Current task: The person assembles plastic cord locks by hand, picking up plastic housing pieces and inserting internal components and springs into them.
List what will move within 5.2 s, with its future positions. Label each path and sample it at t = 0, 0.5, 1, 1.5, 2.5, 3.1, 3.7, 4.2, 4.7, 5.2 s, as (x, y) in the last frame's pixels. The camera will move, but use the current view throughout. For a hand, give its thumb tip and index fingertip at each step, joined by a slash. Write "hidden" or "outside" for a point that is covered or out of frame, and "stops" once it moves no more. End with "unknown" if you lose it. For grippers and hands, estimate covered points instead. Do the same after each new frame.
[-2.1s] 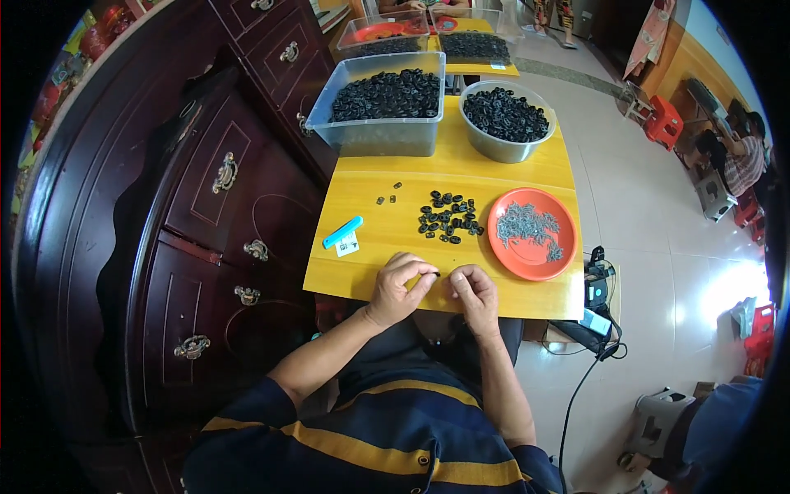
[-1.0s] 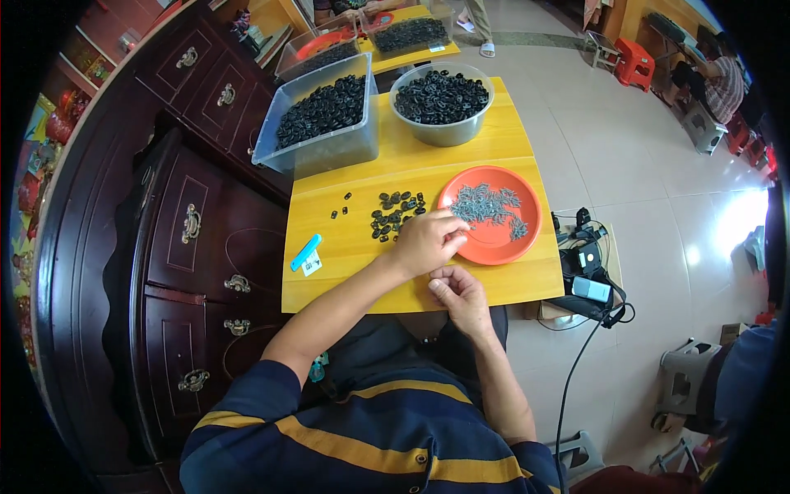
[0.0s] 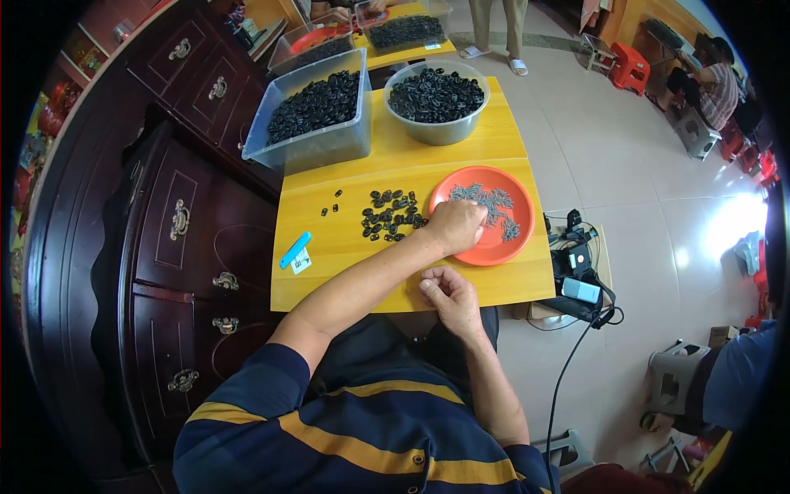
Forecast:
small black cord lock plunger: hidden (428, 273) (410, 272) stops
left hand: (479, 226)/(476, 223) (446, 235)/(444, 234) (396, 267)/(399, 266) (401, 268)/(401, 270) (402, 268)/(403, 268) (405, 246)/(406, 238) (400, 267)/(400, 260) (397, 274)/(401, 258) (402, 272)/(405, 257) (401, 271)/(408, 257)

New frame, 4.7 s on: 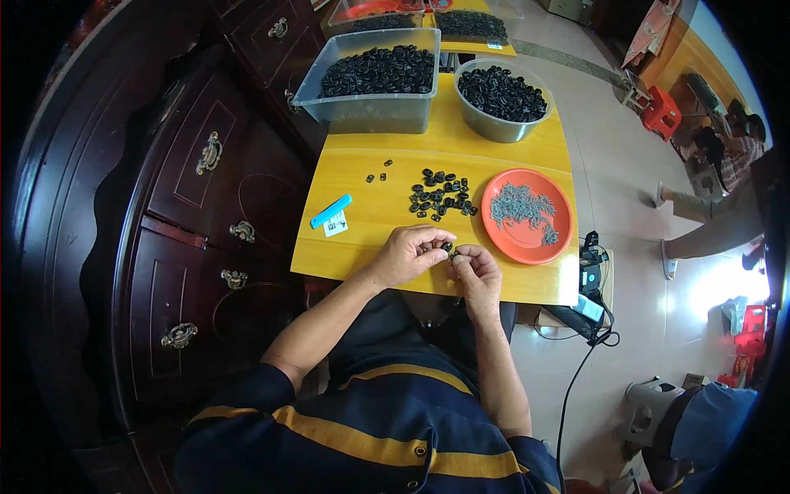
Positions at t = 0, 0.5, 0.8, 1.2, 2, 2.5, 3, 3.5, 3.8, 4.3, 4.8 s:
small black cord lock plunger: (454, 254) (454, 254) (457, 254) (470, 243) (455, 243) (443, 255) (451, 258) stops
black oval cord lock housing: (447, 246) (446, 246) (441, 244) (455, 268) (432, 273) (423, 242) (436, 245) (441, 252) (443, 256) stops
left hand: (445, 255)/(453, 240) (444, 254)/(453, 241) (440, 252)/(447, 241) (452, 278)/(459, 267) (446, 277)/(453, 266) (422, 248)/(425, 234) (437, 254)/(439, 239) (438, 260)/(444, 246) (439, 263)/(448, 250) stops
right hand: (458, 257)/(458, 251) (459, 259)/(458, 252) (460, 257)/(460, 251) (472, 248)/(475, 241) (462, 245)/(462, 239) (447, 257)/(446, 251) (458, 262)/(454, 256) stops

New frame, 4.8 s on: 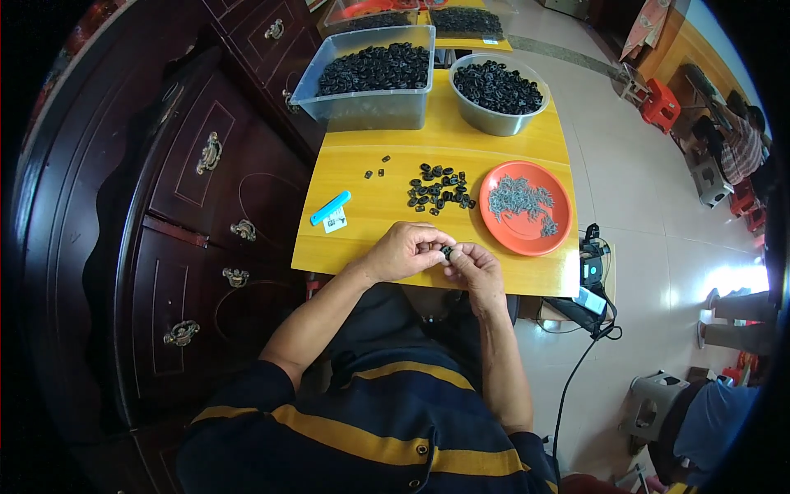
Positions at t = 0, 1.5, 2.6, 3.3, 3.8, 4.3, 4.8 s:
left hand: (440, 257)/(451, 246) (446, 258)/(449, 237) (441, 254)/(447, 237) (446, 251)/(448, 237) (395, 208)/(396, 205) (385, 179)/(385, 168) (382, 176)/(383, 167)

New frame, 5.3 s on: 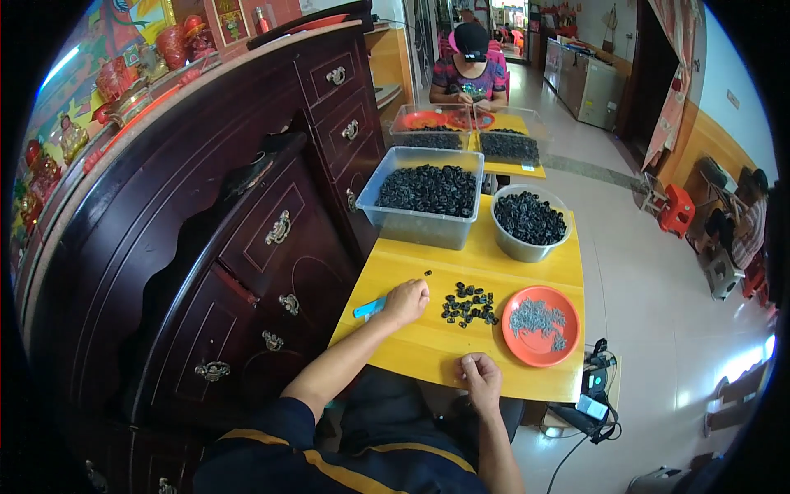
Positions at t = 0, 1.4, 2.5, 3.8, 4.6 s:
left hand: (425, 297)/(421, 295) (529, 339)/(534, 336) (534, 337)/(537, 334) (463, 351)/(466, 344) (460, 353)/(465, 346)

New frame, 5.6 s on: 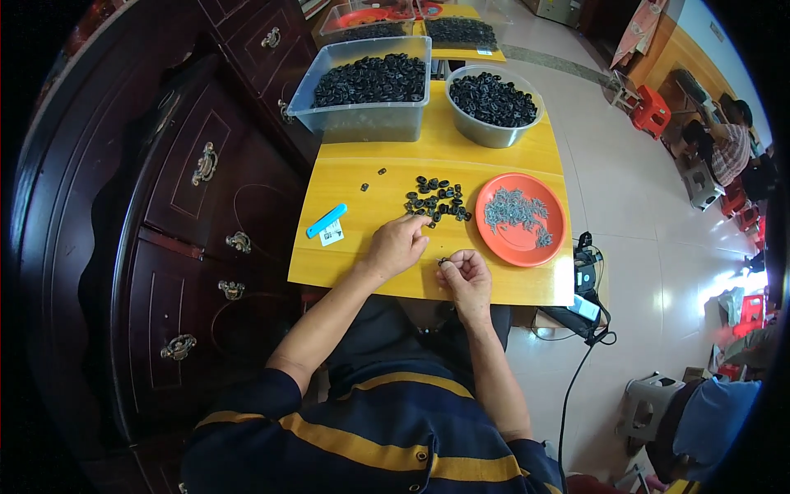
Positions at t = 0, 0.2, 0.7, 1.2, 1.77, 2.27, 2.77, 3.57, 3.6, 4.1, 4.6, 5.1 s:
left hand: (424, 238)/(429, 221) (432, 233)/(435, 214) (446, 235)/(451, 218) (435, 243)/(432, 237) (441, 263)/(445, 252) (437, 252)/(440, 237) (438, 258)/(444, 244) (432, 247)/(435, 240) (431, 247)/(436, 240) (435, 255)/(442, 242) (436, 260)/(445, 245) (441, 262)/(450, 247)
right hand: (446, 263)/(453, 259) (446, 263)/(453, 259) (450, 264)/(455, 262) (444, 258)/(450, 256) (458, 255)/(464, 252) (462, 258)/(467, 255) (458, 259)/(464, 257) stops

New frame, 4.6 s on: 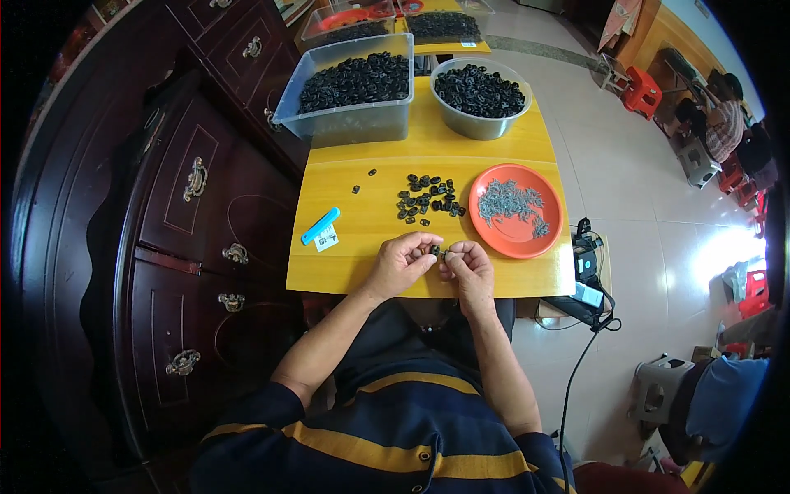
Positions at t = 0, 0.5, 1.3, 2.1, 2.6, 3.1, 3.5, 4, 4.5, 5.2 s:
small black cord lock plunger: (443, 254) (444, 256) (450, 252) (450, 250) (450, 248) (451, 248) (448, 248) (417, 242) hidden hidden
black oval cord lock housing: (434, 249) (440, 252) (448, 252) (448, 249) (447, 247) (449, 247) (446, 247) (415, 241) hidden hidden
left hand: (432, 258)/(439, 242) (436, 259)/(445, 244) (451, 260)/(456, 234) (451, 257)/(455, 241) (451, 254)/(453, 240) (452, 254)/(454, 239) (450, 254)/(451, 242) (415, 247)/(420, 240) (371, 178)/(373, 169) (403, 194)/(404, 194)
right hand: (449, 254)/(452, 250) (448, 254)/(450, 250) (457, 249)/(452, 250) (458, 249)/(454, 251) (460, 246)/(454, 248) (462, 245)/(455, 249) (459, 245)/(452, 250) (447, 250)/(441, 256) stops

